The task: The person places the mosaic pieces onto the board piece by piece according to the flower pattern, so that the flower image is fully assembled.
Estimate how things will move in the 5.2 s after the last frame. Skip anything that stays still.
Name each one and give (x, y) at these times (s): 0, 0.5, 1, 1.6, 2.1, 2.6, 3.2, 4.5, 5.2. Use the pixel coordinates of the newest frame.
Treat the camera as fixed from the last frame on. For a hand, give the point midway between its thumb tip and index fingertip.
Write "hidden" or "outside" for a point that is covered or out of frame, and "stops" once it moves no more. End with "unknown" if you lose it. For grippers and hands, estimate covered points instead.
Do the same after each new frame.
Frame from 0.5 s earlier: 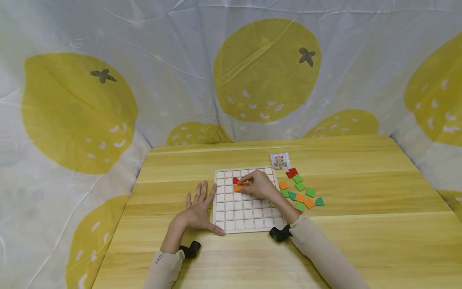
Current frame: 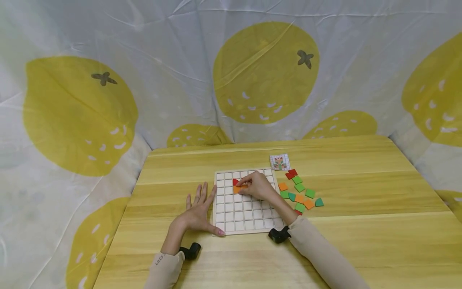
orange square tile: (283, 186) (283, 186) (283, 186) (283, 186) (283, 187) (284, 186) (283, 185) (247, 192) (244, 192)
right hand: (232, 191) (240, 186) (273, 182) (285, 184) (280, 187) (283, 187) (281, 187) (245, 193) (242, 193)

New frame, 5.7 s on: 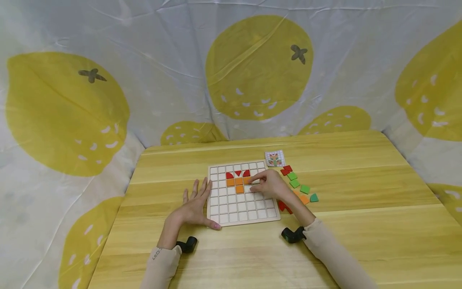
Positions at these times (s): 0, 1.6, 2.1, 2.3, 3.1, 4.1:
right hand: (245, 187) (282, 186) (282, 185) (282, 185) (280, 181) (276, 182)

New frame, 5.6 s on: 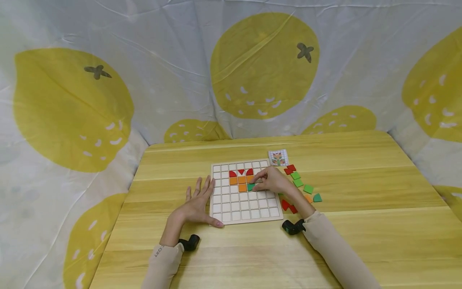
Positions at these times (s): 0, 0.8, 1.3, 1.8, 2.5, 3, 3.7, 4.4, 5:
teal quarter-circle tile: (317, 198) (317, 198) (317, 198) (316, 198) (297, 180) (295, 180) (292, 178) (241, 188) (235, 189)
light green square tile: (308, 189) (308, 189) (308, 189) (308, 189) (290, 178) (287, 178) stops
light green square tile: (298, 183) (298, 183) (298, 183) (298, 183) (283, 174) (280, 174) stops
right hand: (247, 187) (277, 181) (308, 187) (313, 195) (297, 179) (290, 182) (290, 180) (238, 190) (231, 190)

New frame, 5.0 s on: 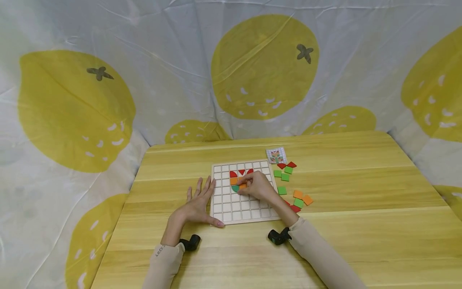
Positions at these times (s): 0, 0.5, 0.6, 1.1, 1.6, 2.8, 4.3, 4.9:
light green square tile: (285, 177) (285, 177) (285, 177) (285, 177) (285, 176) (259, 187) (244, 196) (244, 196)
right hand: (232, 191) (232, 190) (232, 190) (260, 178) (283, 176) (255, 189) (244, 193) (273, 175)

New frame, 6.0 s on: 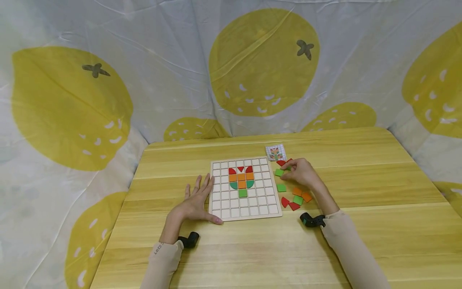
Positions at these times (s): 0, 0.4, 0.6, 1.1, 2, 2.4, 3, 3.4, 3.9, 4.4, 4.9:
light green square tile: (279, 173) (256, 187) (251, 194) (245, 201) stops
right hand: (276, 175) (254, 189) (248, 196) (243, 204) (241, 203) (241, 204) (267, 173) (282, 162) (277, 165) (276, 168) (276, 170)

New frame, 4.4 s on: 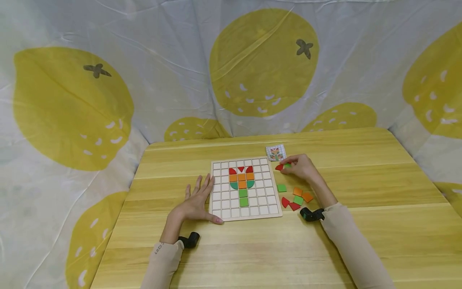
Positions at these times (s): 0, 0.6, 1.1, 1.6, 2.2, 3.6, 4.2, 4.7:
light green square tile: (287, 166) (287, 166) (287, 166) (287, 166) (287, 166) (287, 169) (280, 171) (263, 190)
red quarter-circle tile: (279, 168) (279, 169) (261, 178) (253, 192) stops
right hand: (276, 169) (276, 170) (259, 180) (250, 192) (249, 194) (285, 171) (278, 174) (261, 192)

